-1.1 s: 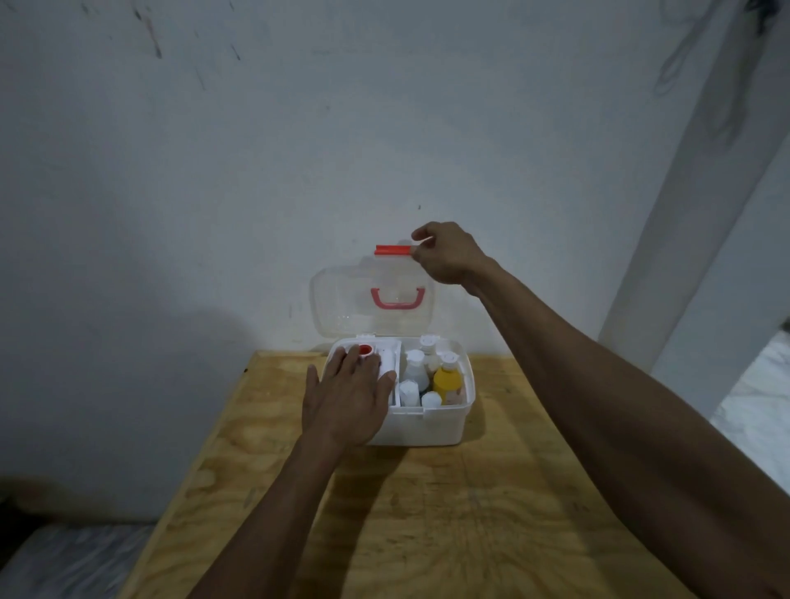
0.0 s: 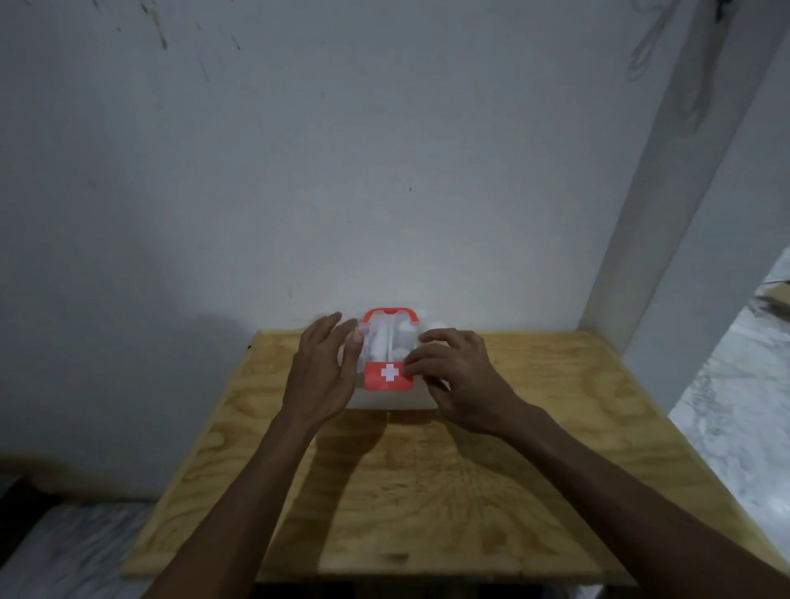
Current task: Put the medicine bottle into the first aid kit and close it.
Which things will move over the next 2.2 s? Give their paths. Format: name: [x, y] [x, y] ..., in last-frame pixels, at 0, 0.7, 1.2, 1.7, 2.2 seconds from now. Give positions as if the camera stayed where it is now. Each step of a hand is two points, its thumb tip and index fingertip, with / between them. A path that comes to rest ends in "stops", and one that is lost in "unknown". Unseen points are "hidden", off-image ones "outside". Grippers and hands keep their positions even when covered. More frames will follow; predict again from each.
white first aid kit with clear lid and red handle: [389, 361] [390, 361] [389, 351] [386, 325] [388, 325]
left hand: [353, 336]/[355, 322] [378, 371]/[363, 333] [378, 356]/[358, 314] [379, 330]/[360, 296] [379, 331]/[359, 298]
right hand: [422, 383]/[405, 370] [405, 374]/[418, 333] [396, 357]/[423, 309] [396, 330]/[419, 291] [395, 332]/[418, 291]

